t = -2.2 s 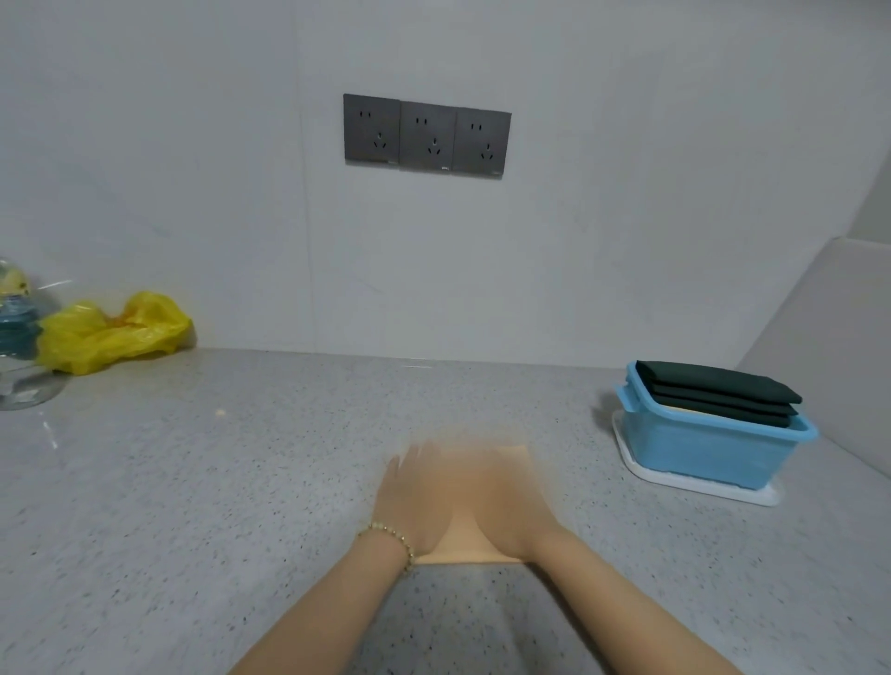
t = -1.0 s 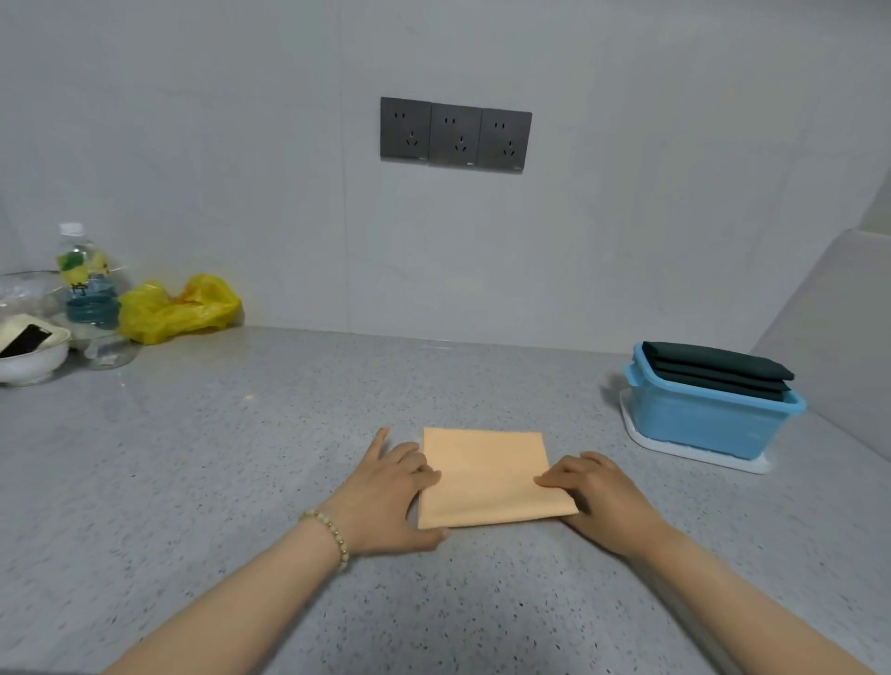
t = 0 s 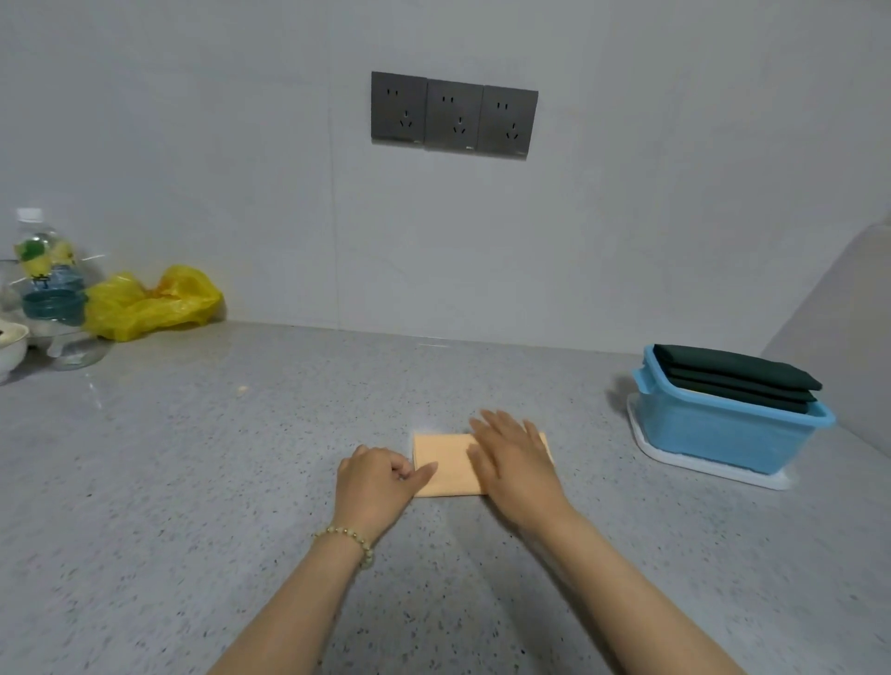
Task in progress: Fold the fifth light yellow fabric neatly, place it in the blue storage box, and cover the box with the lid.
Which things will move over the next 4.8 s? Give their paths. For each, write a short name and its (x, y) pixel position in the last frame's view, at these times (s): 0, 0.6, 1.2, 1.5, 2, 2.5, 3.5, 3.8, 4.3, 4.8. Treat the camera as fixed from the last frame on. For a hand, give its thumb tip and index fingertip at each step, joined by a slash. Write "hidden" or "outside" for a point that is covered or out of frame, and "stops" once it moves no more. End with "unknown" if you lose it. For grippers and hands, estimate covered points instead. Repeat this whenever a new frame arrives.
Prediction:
light yellow fabric: (476, 465) (483, 466) (495, 461) (495, 463) (654, 337) (741, 339) (722, 337) (586, 313) (487, 362) (483, 355)
blue storage box: (728, 422) (728, 422) (728, 422) (728, 422) (728, 422) (728, 422) (705, 407) (576, 387) (482, 434) (479, 434)
left hand: (438, 462)/(412, 496) (449, 461)/(440, 423) (449, 453)/(440, 426) (449, 466)/(440, 437) (584, 347)/(593, 358) (685, 329)/(657, 330) (660, 330)/(646, 345) (532, 310)/(527, 322) (432, 355)/(421, 361) (422, 348)/(409, 339)
right hand: (473, 440)/(471, 411) (465, 452)/(462, 421) (548, 447)/(557, 443) (533, 445)/(532, 446) (691, 336)/(688, 333) (788, 347)/(801, 345) (757, 347)/(746, 358) (625, 320)/(616, 335) (531, 369)/(539, 379) (543, 355)/(529, 358)

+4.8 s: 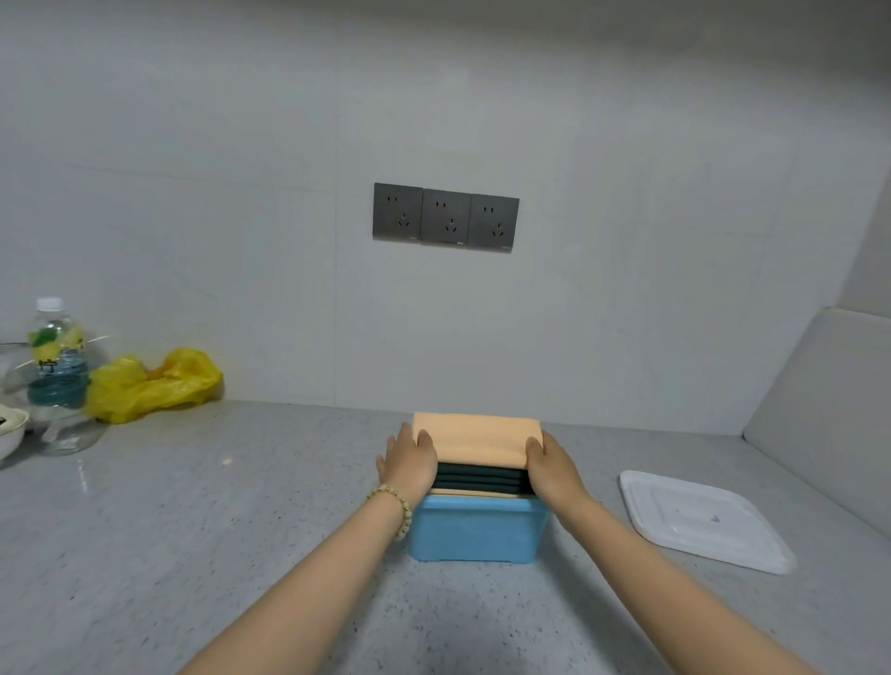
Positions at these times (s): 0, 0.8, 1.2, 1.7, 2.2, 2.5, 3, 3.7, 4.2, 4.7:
white lid with blue handle: (704, 519) (704, 519) (709, 523) (759, 504) (526, 394) (477, 390) (477, 453) (473, 468) stops
left hand: (419, 431)/(405, 421) (674, 523)/(653, 465) (664, 537)/(651, 518) (684, 452)/(682, 435) (468, 347)/(463, 344) (430, 354)/(439, 367) (422, 415)/(435, 437) (419, 421)/(426, 394) (500, 463)/(480, 425) (479, 422)/(473, 406)
right hand: (535, 437)/(522, 438) (716, 532)/(717, 498) (760, 577)/(759, 548) (820, 449)/(840, 465) (597, 373)/(594, 351) (541, 378)/(529, 374) (542, 438)/(525, 437) (540, 452)/(522, 453) (536, 471)/(544, 481) (524, 448)/(531, 427)

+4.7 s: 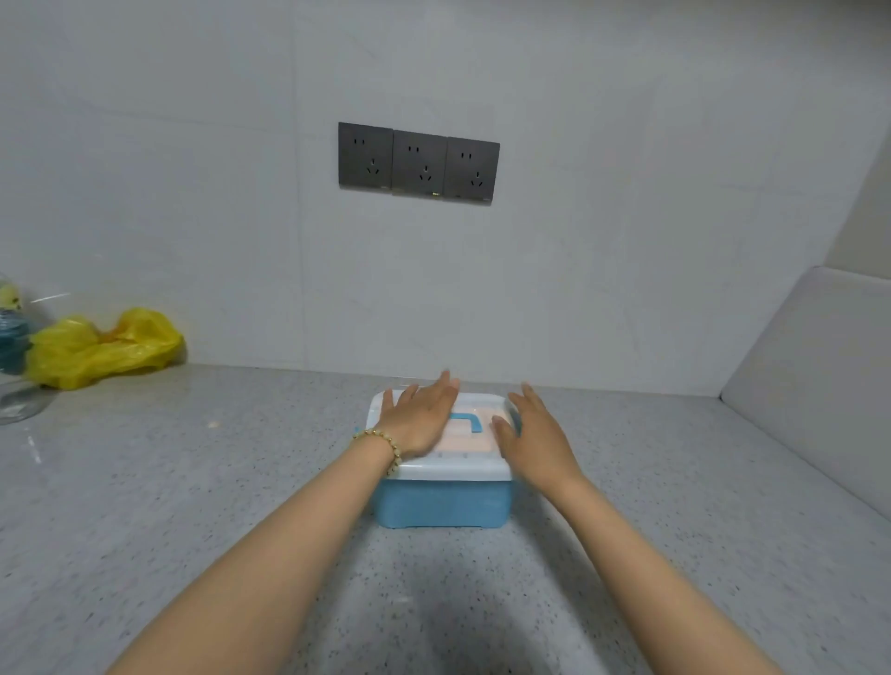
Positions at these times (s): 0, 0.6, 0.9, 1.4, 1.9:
blue storage box: (443, 494) (443, 494) (443, 494) (445, 491) (452, 447)
white lid with blue handle: (444, 433) (443, 429) (443, 430) (441, 426) (452, 393)
left hand: (450, 386)/(446, 369) (395, 431)/(385, 433) (383, 424)/(387, 415) (461, 457)/(426, 385) (455, 401)/(431, 353)
right hand: (497, 412)/(505, 391) (439, 430)/(446, 399) (441, 429)/(447, 401) (475, 453)/(479, 408) (478, 407)/(488, 379)

